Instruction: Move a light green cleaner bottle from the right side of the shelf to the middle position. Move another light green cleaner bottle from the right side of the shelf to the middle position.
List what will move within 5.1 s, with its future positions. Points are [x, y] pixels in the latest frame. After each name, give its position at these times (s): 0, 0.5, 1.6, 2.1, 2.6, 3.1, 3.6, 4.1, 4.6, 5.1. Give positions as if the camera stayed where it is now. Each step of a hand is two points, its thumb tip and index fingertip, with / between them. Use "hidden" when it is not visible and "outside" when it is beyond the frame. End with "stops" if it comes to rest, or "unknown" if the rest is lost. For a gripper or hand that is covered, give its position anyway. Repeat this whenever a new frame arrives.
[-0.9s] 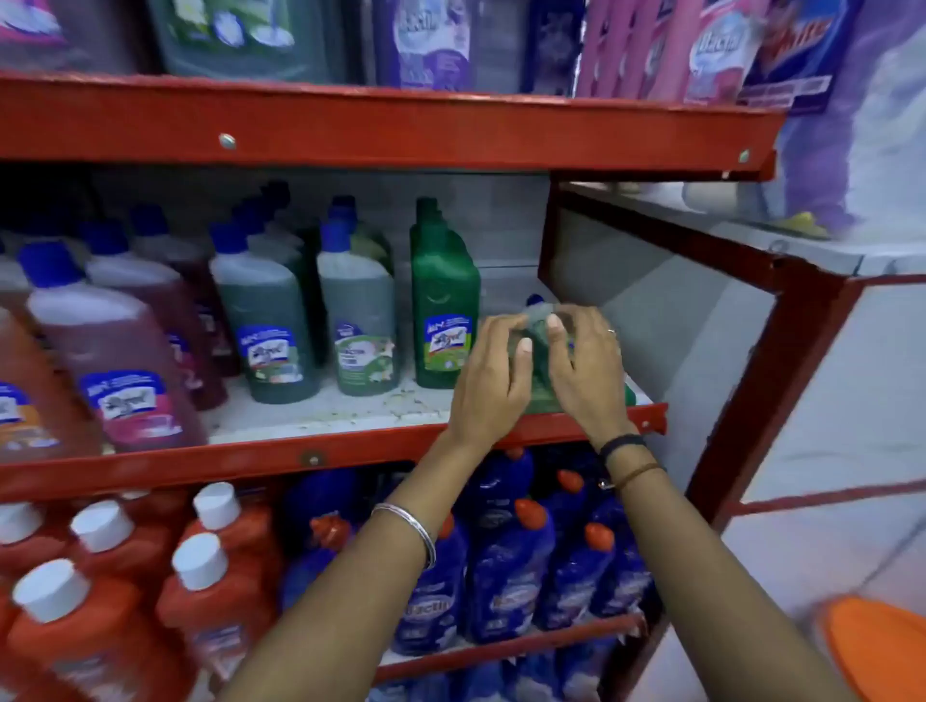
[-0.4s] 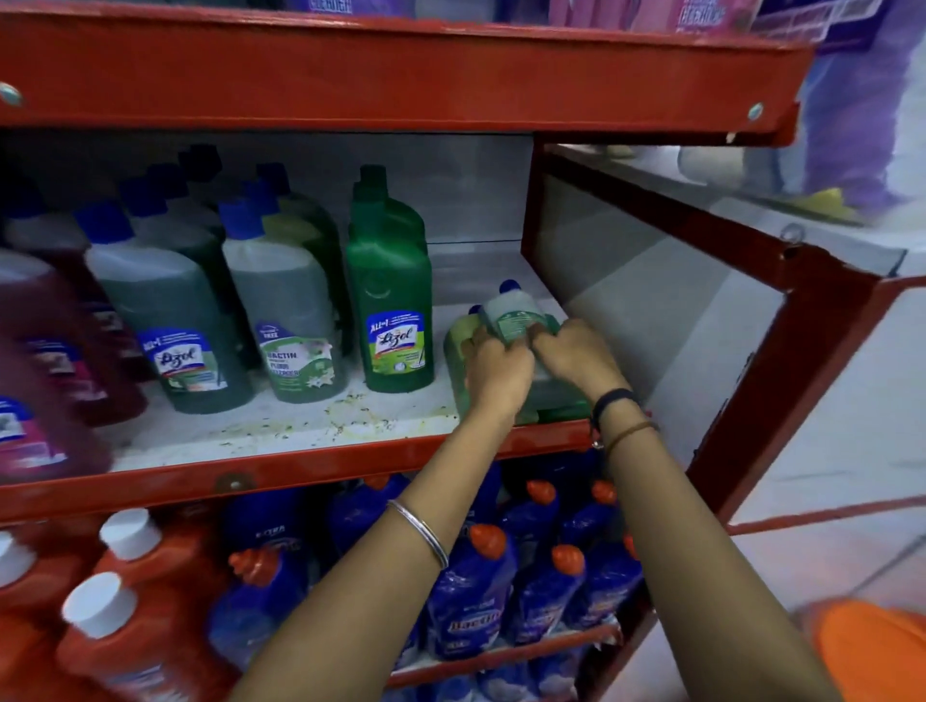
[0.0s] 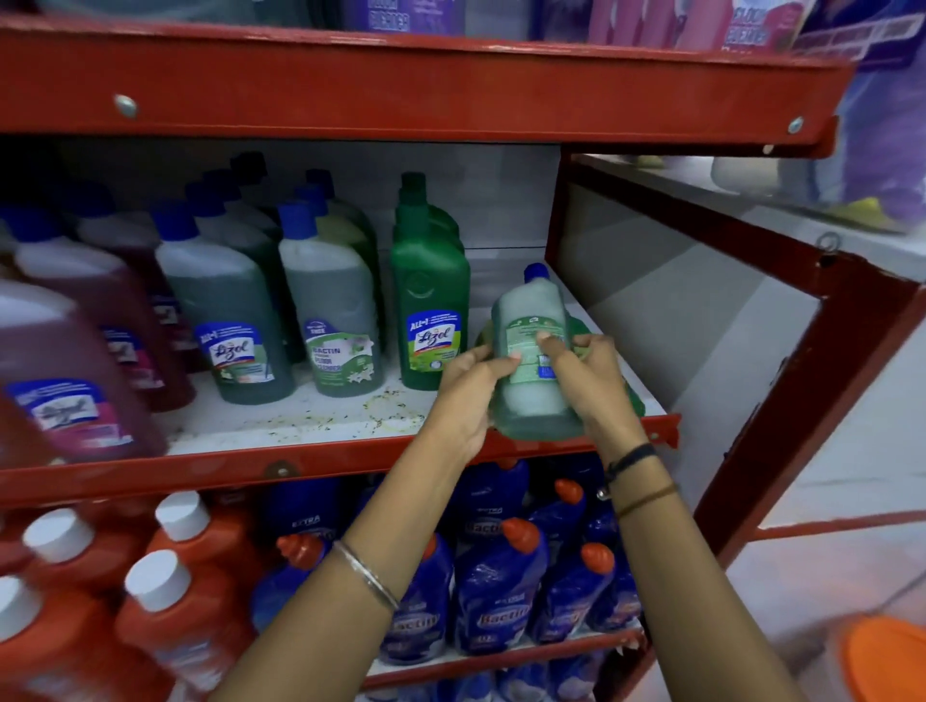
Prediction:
grey-green Lizol bottle with blue cap: [532, 356] [268, 337] [196, 342] [203, 332] [202, 343] stops
light green Bactin bottle with blue cap: [503, 370] [503, 370] [503, 370] [503, 370] [503, 370] [515, 368] [463, 322] [335, 339] stops
left hand: [523, 360]/[523, 348] [265, 406]/[229, 342] [187, 444]/[174, 372] [224, 432]/[154, 362] [478, 384]/[469, 370] [527, 350]/[515, 359] [451, 367]/[437, 328] [304, 388]/[294, 337] [294, 408]/[318, 384] [318, 404]/[278, 335]
right hand: [536, 334]/[552, 345] [265, 371]/[310, 326] [188, 372]/[229, 339] [234, 351]/[259, 359] [545, 375]/[555, 366] [534, 355]/[541, 358] [467, 367]/[466, 322] [320, 388]/[344, 340] [274, 369]/[343, 338] [336, 343]/[347, 325]

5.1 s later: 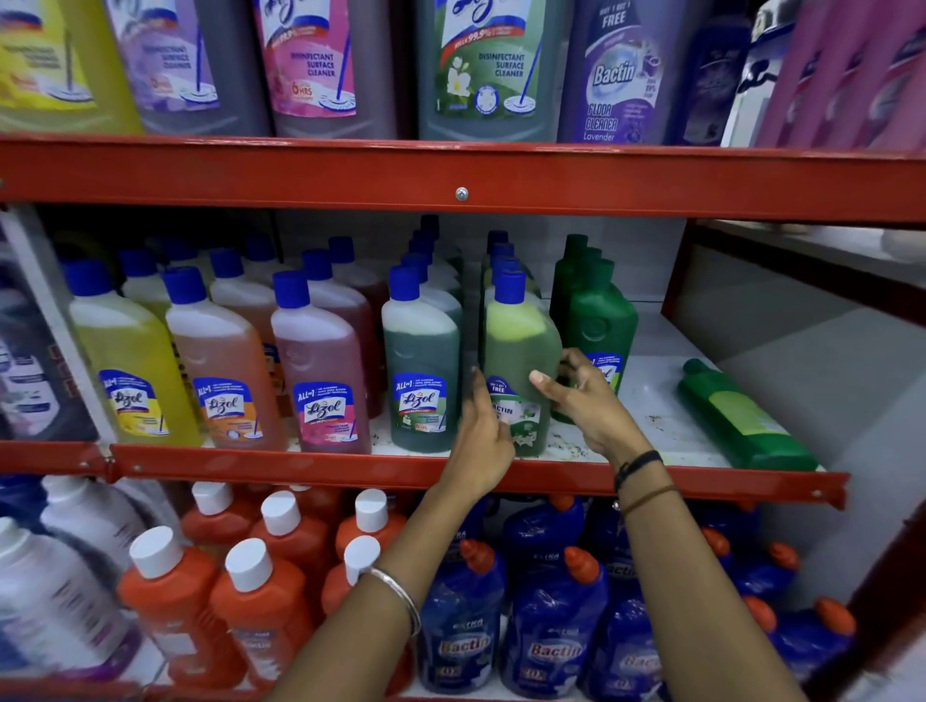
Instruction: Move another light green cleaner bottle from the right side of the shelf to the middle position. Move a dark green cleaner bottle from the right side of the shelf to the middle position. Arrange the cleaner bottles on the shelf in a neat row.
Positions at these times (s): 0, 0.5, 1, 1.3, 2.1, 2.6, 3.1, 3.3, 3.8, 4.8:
dark green Lizol bottle with green cap: [744, 418] [744, 418] [739, 417] [735, 415] [613, 376] [625, 371] [617, 376] [612, 374] [619, 375] [619, 382]
left hand: [506, 424]/[476, 363] [532, 418]/[526, 359] [728, 412]/[697, 399] [733, 417]/[702, 409] [592, 429]/[568, 378] [612, 422]/[602, 417] [602, 444]/[585, 387] [594, 439]/[572, 385] [588, 453]/[571, 368] [495, 455]/[470, 371]
right hand: [530, 373]/[535, 359] [550, 374]/[561, 359] [747, 408]/[770, 420] [732, 400]/[742, 420] [604, 416]/[630, 387] [593, 385]/[631, 382] [638, 401]/[623, 374] [636, 398]/[617, 374] [645, 387]/[627, 401] [538, 401]/[552, 373]

